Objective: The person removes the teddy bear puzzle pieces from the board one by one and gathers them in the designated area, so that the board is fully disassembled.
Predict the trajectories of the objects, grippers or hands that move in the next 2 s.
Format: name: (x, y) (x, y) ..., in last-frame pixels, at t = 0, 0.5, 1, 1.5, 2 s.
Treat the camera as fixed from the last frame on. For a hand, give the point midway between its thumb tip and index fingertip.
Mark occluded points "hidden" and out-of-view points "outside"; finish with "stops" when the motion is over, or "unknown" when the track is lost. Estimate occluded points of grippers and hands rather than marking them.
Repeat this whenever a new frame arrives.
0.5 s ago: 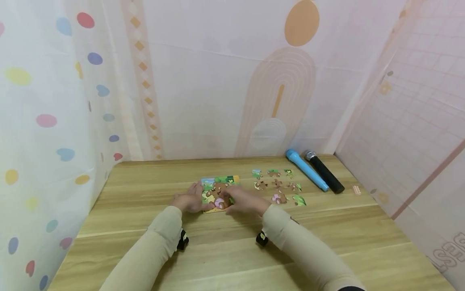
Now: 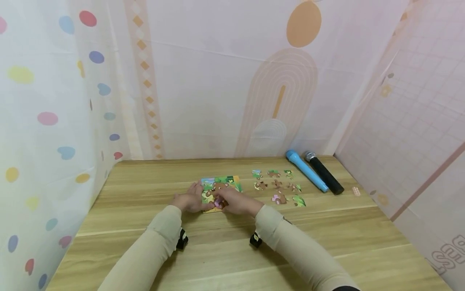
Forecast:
yellow-green teddy bear puzzle piece: (209, 206) (209, 206) (209, 204) (208, 201) (240, 192)
right hand: (205, 201) (205, 201) (203, 200) (204, 196) (232, 188)

